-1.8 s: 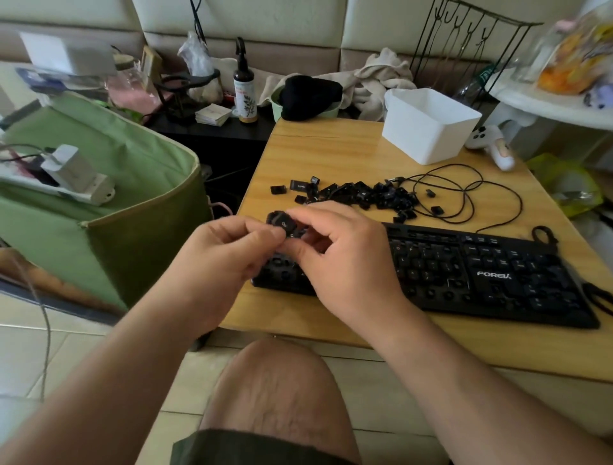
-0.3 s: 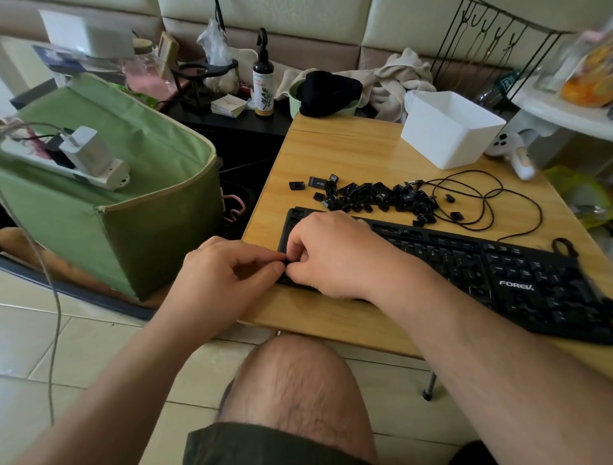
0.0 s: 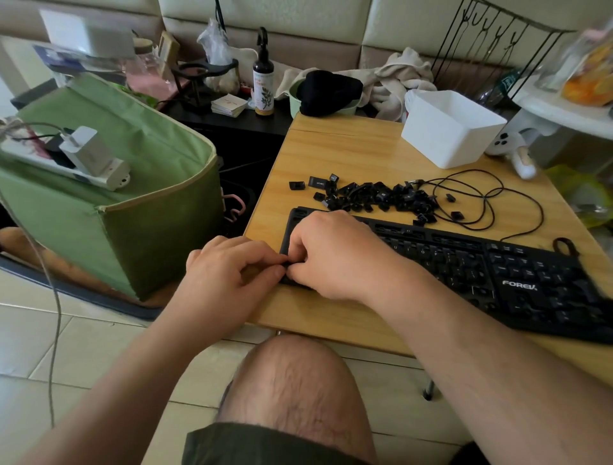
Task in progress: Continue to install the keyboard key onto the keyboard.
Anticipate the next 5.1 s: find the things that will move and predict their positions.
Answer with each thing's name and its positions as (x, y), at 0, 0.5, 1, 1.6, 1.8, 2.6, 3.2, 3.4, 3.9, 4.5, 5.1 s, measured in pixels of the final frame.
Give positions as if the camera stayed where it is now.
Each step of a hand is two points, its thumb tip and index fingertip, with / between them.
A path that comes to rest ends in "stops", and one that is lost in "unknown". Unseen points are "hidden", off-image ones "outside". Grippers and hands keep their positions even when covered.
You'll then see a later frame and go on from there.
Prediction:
black Tab keycap: (297, 186) (297, 186) (297, 186) (297, 186) (297, 186) (297, 186) (312, 192) (321, 211) (318, 220) (303, 226) (304, 226)
left hand: (281, 263)/(286, 261) (278, 263)/(285, 264) (286, 267)/(291, 255) (286, 264)/(291, 255) (286, 260)/(287, 258) (280, 205)/(291, 196) (301, 189)/(315, 187) (306, 206)/(324, 211) (293, 200)/(315, 208) (291, 218)/(302, 213) (296, 224)/(302, 226)
right hand: (286, 268)/(292, 272) (291, 270)/(293, 271) (289, 262)/(292, 255) (294, 248)/(292, 260) (290, 249)/(293, 260) (286, 245)/(305, 254) (331, 211)/(332, 171) (326, 219)/(323, 183) (321, 227)/(322, 209) (297, 225)/(304, 220) (311, 228)/(307, 232)

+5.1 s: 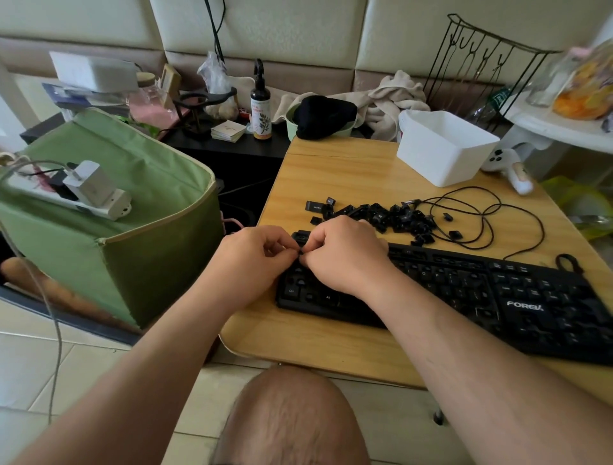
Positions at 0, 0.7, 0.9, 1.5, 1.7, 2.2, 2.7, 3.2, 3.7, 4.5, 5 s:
small black keycap: (316, 221) (321, 221) (321, 218) (323, 209) (325, 207) (339, 220) (327, 241) (327, 244) (328, 239) (324, 249) (326, 250)
left hand: (293, 250)/(298, 252) (317, 217)/(324, 212) (310, 206)/(312, 207) (316, 208)/(333, 221) (316, 208)/(331, 216) (310, 212)/(323, 207) (303, 236)/(327, 231) (310, 243)/(329, 235) (279, 233)/(300, 219) (302, 247)/(322, 242) (301, 245)/(324, 247)
right hand: (307, 254)/(304, 258) (348, 225)/(340, 230) (345, 225)/(337, 223) (327, 217)/(328, 199) (326, 216)/(329, 199) (337, 226)/(338, 221) (324, 247)/(326, 242) (327, 250)/(328, 248) (329, 241)/(330, 244) (333, 246)/(330, 254) (339, 243)/(335, 248)

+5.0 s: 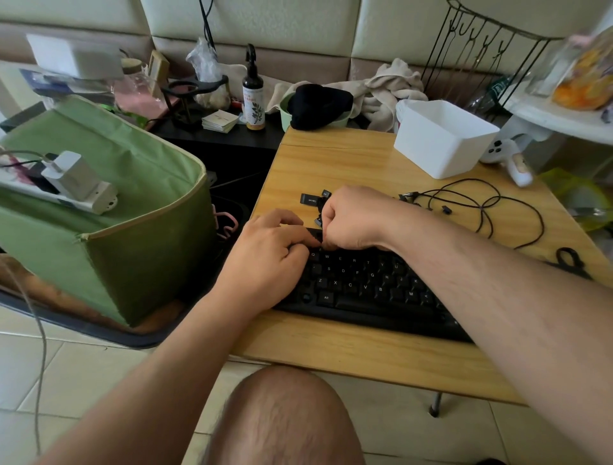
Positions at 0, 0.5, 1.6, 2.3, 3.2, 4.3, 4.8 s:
small black keycap: (319, 221) (325, 219) (306, 216) (306, 242) hidden hidden hidden
black Caps Lock keycap: (309, 200) (309, 200) (309, 200) (309, 200) (309, 200) (295, 231) (292, 258)
left hand: (296, 240)/(320, 242) (325, 207)/(323, 204) (302, 204)/(303, 215) (305, 233)/(303, 236) (298, 196)/(300, 179) (279, 244)/(297, 243) (281, 249)/(284, 260)
right hand: (335, 237)/(331, 243) (354, 218)/(358, 224) (295, 220)/(300, 214) (304, 247)/(312, 243) (339, 221)/(342, 227) (300, 233)/(294, 233) (298, 264)/(290, 249)

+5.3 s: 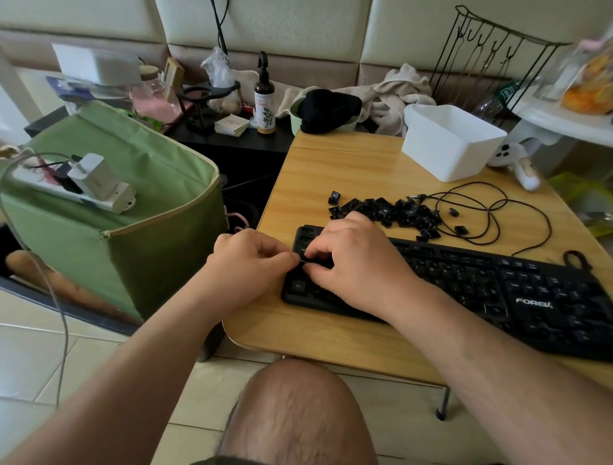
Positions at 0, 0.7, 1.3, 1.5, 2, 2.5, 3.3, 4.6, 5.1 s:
small black keycap: (334, 197) (334, 197) (334, 197) (334, 197) (334, 197) (335, 198) (323, 210) (307, 231) (309, 237)
left hand: (300, 251)/(305, 254) (302, 245)/(302, 247) (300, 249)/(301, 248) (298, 251)/(298, 252) (318, 211)/(317, 210) (332, 189)/(341, 189) (319, 212)/(315, 210) (303, 221)/(307, 223) (305, 231)/(305, 232)
right hand: (301, 261)/(302, 253) (306, 257)/(306, 261) (305, 257)/(306, 267) (307, 258)/(313, 275) (339, 243)/(333, 248) (373, 225)/(364, 224) (332, 208)/(323, 200) (306, 227)/(310, 232) (310, 235)/(314, 250)

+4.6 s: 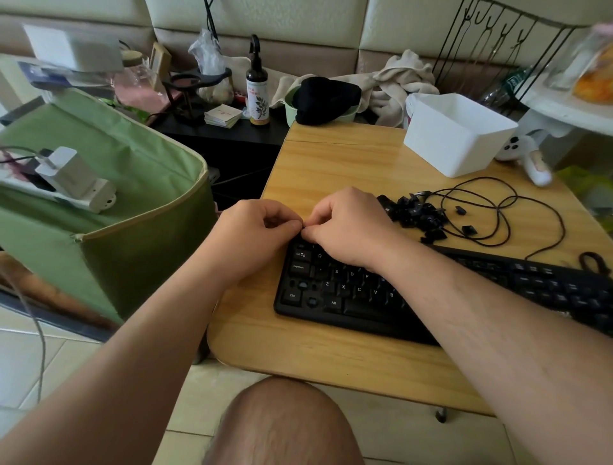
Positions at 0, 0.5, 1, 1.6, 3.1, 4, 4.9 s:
small black keycap: (303, 233) (305, 240) (305, 248) stops
small black keycap: hidden hidden (330, 226) (331, 223) (337, 208) (337, 231) (333, 244)
left hand: (297, 222)/(302, 224) (300, 233)/(300, 234) (335, 195)/(341, 191) (335, 218)/(323, 211) (328, 206)/(335, 188) (308, 204)/(313, 197) (329, 235)/(331, 237)
right hand: (302, 229)/(305, 235) (305, 239)/(310, 254) (366, 203)/(356, 194) (349, 214)/(343, 212) (328, 214)/(334, 199) (334, 230)/(336, 233) (336, 241)/(337, 248)

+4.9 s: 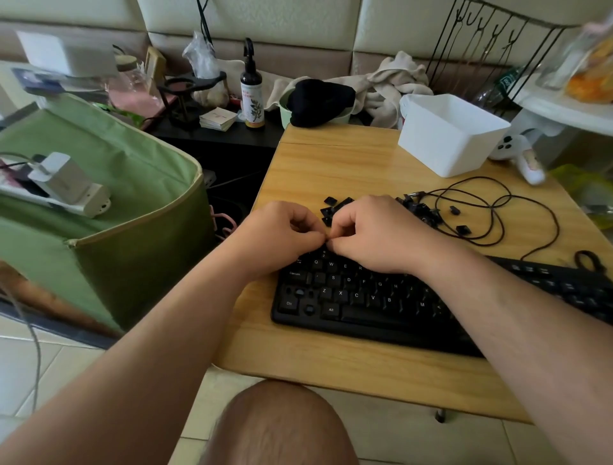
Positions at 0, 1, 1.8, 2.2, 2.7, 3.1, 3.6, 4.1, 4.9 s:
small black keycap: hidden (345, 227) (336, 222) (337, 229) (343, 246) (336, 248) hidden hidden hidden
left hand: (323, 237)/(325, 238) (336, 226)/(334, 220) (328, 217)/(342, 219) (332, 225)/(339, 224) (332, 235)/(334, 230) (330, 239)/(337, 236) (339, 243)/(337, 236) (336, 210)/(338, 213) (337, 227)/(339, 217)
right hand: (330, 243)/(332, 250) (347, 230)/(338, 221) (343, 221)/(338, 215) (340, 229)/(334, 223) (340, 248)/(345, 249) (341, 250)/(342, 252) (372, 209)/(368, 209) (344, 225)/(338, 221) (345, 232)/(342, 222)

